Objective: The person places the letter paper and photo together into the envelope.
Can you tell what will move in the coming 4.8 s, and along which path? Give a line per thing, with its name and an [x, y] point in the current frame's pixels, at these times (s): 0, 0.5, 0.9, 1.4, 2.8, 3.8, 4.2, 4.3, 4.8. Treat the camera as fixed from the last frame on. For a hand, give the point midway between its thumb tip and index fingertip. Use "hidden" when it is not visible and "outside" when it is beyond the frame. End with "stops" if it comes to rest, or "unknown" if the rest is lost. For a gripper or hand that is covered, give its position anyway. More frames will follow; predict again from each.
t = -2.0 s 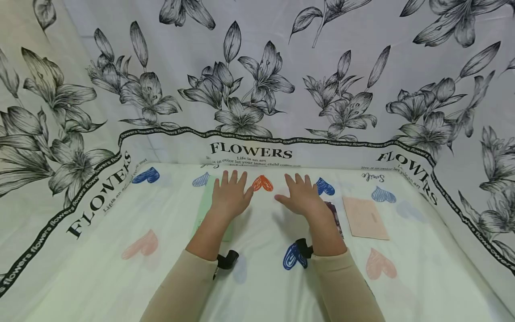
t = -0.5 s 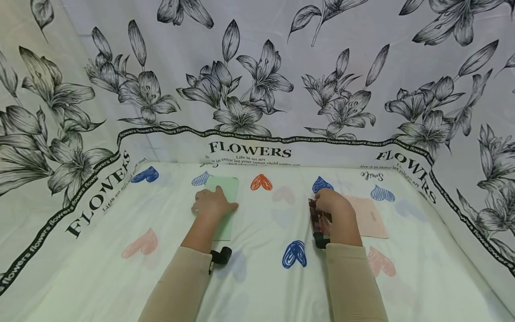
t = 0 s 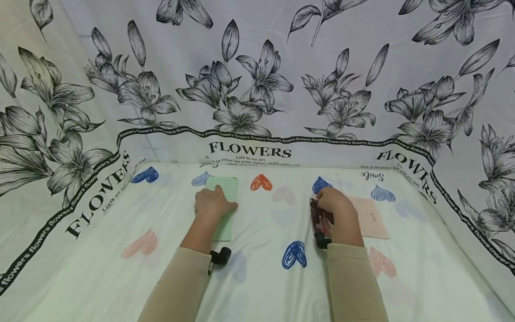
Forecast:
light green envelope: [217, 207] [217, 208] [217, 205] [214, 208] [213, 196] [227, 196] [230, 196] stops
glossy photo: [326, 217] [328, 216] [327, 217] [328, 214] [315, 189] [296, 187] stops
left hand: [219, 198] [219, 198] [218, 193] [216, 191] [222, 190] [236, 192] [239, 192] stops
right hand: [314, 204] [320, 201] [324, 199] [327, 194] [333, 185] [312, 185] [309, 184] stops

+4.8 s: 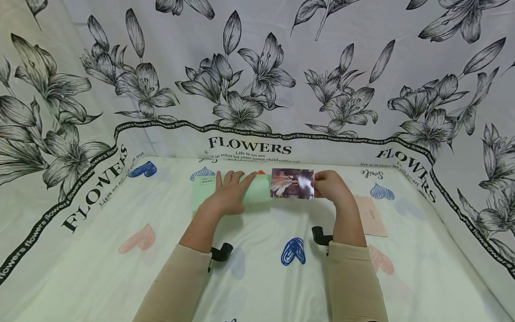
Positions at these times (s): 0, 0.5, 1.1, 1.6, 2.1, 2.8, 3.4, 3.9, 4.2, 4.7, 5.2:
glossy photo: [292, 184] [291, 185] [290, 186] [289, 185] [286, 185] [284, 186] [283, 186] [282, 187] [281, 187] hidden hidden
left hand: [241, 189] [243, 188] [244, 188] [245, 189] [247, 189] [248, 189] stops
right hand: [309, 180] [308, 181] [307, 182] [306, 180] [303, 180] [294, 180] [286, 181] [279, 183] [277, 183] stops

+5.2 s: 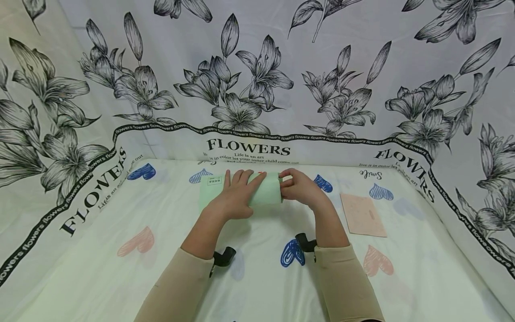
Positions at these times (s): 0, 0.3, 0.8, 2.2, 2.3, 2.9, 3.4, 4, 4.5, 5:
right hand: [273, 184] [278, 175] [274, 164] [299, 171] [300, 172] [320, 181] [333, 189] [342, 196] [349, 202] [350, 203]

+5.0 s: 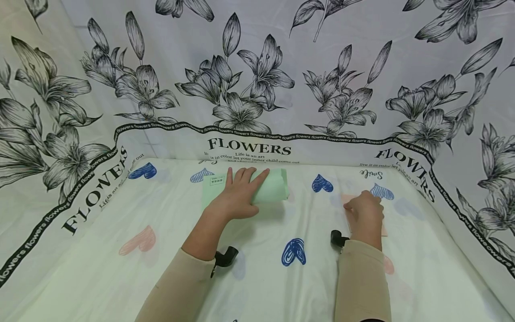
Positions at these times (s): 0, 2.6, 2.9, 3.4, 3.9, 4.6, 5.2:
pink folded letter paper: [365, 215] [344, 191] [340, 186] [325, 177] [313, 169] [302, 172] [304, 172]
right hand: [351, 203] [368, 186] [363, 184] [347, 178] [334, 174] [323, 177] [325, 178]

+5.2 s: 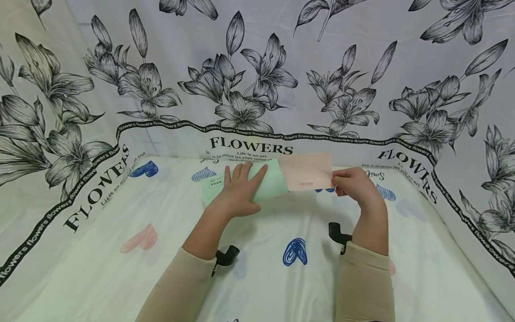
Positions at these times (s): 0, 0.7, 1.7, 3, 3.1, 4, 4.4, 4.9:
pink folded letter paper: [307, 172] [311, 170] [315, 174] [306, 173] [304, 172] [295, 172] [298, 174] [301, 172]
right hand: [327, 178] [328, 168] [333, 169] [326, 165] [324, 165] [307, 168] [302, 171] [311, 168]

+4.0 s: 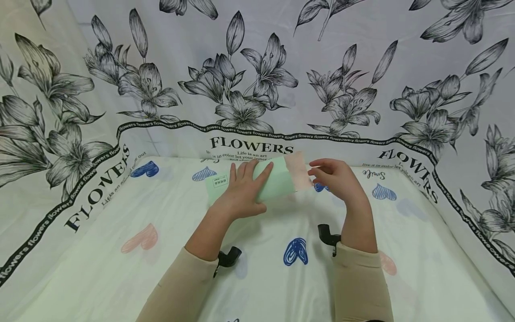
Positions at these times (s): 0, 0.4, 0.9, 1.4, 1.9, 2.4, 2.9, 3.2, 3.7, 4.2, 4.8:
left hand: [261, 184] [262, 185] [263, 187] [263, 186] [260, 184] [262, 186] [263, 187] [264, 187] [267, 188] stops
right hand: [307, 168] [302, 171] [311, 168] [297, 169] [303, 163] [295, 166] [287, 169] [286, 163] stops

